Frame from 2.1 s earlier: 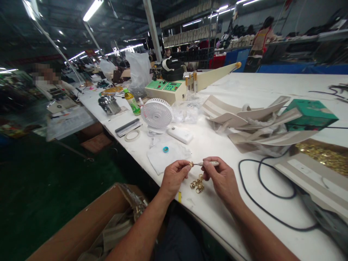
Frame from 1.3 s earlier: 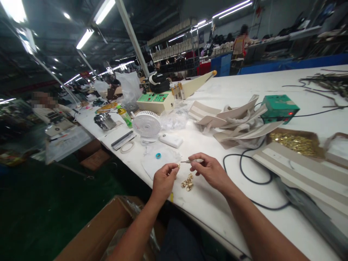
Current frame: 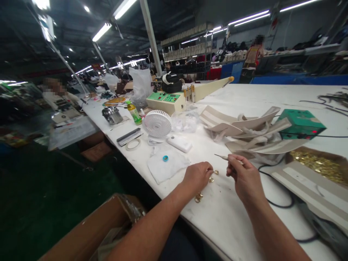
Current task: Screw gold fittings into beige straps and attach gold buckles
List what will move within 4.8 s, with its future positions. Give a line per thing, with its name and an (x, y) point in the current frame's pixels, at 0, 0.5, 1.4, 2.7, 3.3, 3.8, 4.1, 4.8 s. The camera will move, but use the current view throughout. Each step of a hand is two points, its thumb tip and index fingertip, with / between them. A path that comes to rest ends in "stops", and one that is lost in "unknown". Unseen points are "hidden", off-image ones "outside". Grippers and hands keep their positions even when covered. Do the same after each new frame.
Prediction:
small white-handled pointed tool: (228, 159) (215, 151) (183, 144) (183, 171) (210, 181) (222, 181) stops
small gold fitting: (211, 173) hidden hidden (173, 176) (186, 179) (200, 181) (198, 182) (201, 184)
left hand: (213, 172)/(212, 172) (213, 176)/(212, 175) (194, 168)/(195, 169) (172, 179)/(174, 177) (187, 181)/(186, 183) (197, 179)/(194, 177) (199, 181)/(195, 179) (202, 185)/(200, 184)
right hand: (228, 156)/(228, 156) (214, 151)/(217, 149) (180, 143)/(184, 142) (179, 169)/(183, 171) (208, 177)/(207, 180) (221, 178)/(218, 180) stops

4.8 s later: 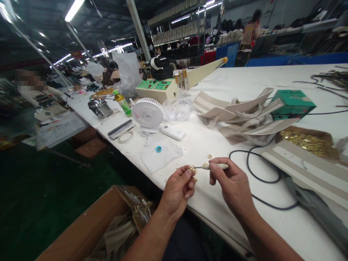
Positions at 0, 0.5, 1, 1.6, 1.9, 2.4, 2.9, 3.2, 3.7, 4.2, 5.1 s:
small white-handled pointed tool: (212, 166) (211, 167) (211, 167) (216, 161) (230, 154) (230, 152) (224, 157) (215, 165) (218, 165) (217, 166) (207, 168)
small gold fitting: (192, 169) (192, 170) (192, 170) (190, 168) (192, 166) (195, 161) (198, 158) (196, 168) (199, 168) (199, 168) (190, 170)
gold oval ring: (210, 157) (210, 157) (210, 157) (210, 157) (210, 157) (209, 154) (196, 158) (195, 168) (199, 169) (198, 169) (190, 170)
left hand: (193, 170)/(192, 170) (194, 171)/(191, 170) (194, 171)/(191, 170) (190, 170)/(190, 169) (191, 168)/(191, 167) (211, 155)/(214, 157) (200, 156)/(198, 156) (199, 169)/(195, 166) (202, 170)/(197, 165) (201, 170)/(197, 165) (192, 172)/(189, 169)
right hand: (211, 163)/(210, 166) (209, 164)/(208, 166) (208, 165)/(208, 167) (219, 155)/(216, 162) (235, 147)/(231, 151) (238, 143)/(233, 149) (227, 150)/(223, 157) (215, 162)/(213, 165) (218, 161)/(216, 166) (216, 161)/(215, 166) (205, 170)/(203, 166)

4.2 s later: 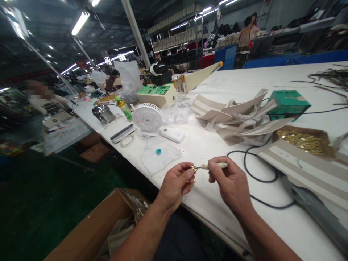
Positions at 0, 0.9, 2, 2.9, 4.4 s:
small white-handled pointed tool: (213, 166) (203, 169) (173, 150) (172, 145) (172, 145)
small gold fitting: (194, 169) (187, 171) (178, 175) outside outside
gold oval ring: (195, 170) (187, 171) (178, 174) outside outside
left hand: (196, 171)/(193, 166) (188, 173)/(186, 170) (177, 177)/(180, 174) outside outside
right hand: (210, 161)/(210, 167) (200, 170)/(198, 166) (171, 149)/(170, 146) outside outside

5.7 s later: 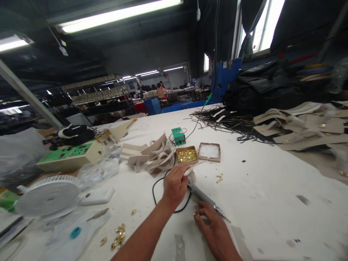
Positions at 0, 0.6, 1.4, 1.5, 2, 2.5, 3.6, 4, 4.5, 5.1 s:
small gold fitting: (196, 214) (200, 221) outside outside outside hidden hidden hidden hidden hidden
gold oval ring: (196, 214) (200, 221) outside outside outside hidden hidden hidden hidden hidden
beige panel with strap handle: (188, 171) (170, 230) outside outside outside outside outside outside outside outside
left hand: (185, 174)/(191, 167) (150, 226)/(159, 218) outside outside outside outside (175, 252)/(171, 234) (172, 259)/(170, 241) (175, 255)/(174, 236) (175, 253)/(177, 242)
right hand: (197, 215)/(195, 218) (198, 227)/(199, 226) outside outside outside outside (178, 247)/(185, 255) (179, 254)/(186, 256) (183, 250)/(185, 248) (181, 251)/(182, 245)

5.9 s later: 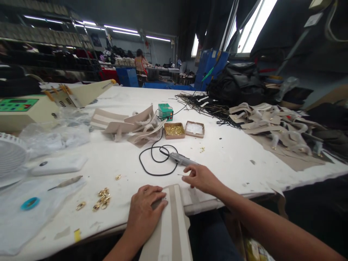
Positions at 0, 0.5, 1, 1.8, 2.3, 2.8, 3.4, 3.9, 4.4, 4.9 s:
beige panel with strap handle: (169, 229) (168, 222) (168, 213) (168, 215) (167, 215) (168, 212) (168, 211) (168, 214) (168, 216) (168, 217)
right hand: (185, 178)/(185, 174) (205, 149)/(204, 146) (212, 152)/(209, 151) (214, 150)/(212, 152) (212, 154)/(211, 155) (225, 159)/(221, 156) (226, 151)/(225, 152) (217, 153)/(218, 156) (212, 153)/(214, 155) (213, 153)/(215, 156)

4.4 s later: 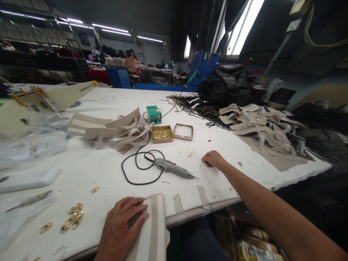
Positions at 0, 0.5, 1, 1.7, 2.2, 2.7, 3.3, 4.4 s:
beige panel with strap handle: (148, 233) (148, 235) (149, 237) (149, 238) (148, 238) (148, 242) outside outside
left hand: (146, 214)/(146, 206) (146, 214)/(146, 206) (146, 213)/(146, 206) (146, 214)/(146, 206) (146, 214)/(146, 207) (145, 214)/(147, 207) (144, 218)/(148, 212) (147, 222)/(146, 215)
right hand: (201, 158)/(202, 159) (201, 157)/(203, 160) (203, 165)/(200, 166) (203, 164)/(201, 166) (202, 163)/(202, 165) (203, 166)/(202, 166) (203, 164)/(204, 167) (147, 215)/(150, 221)

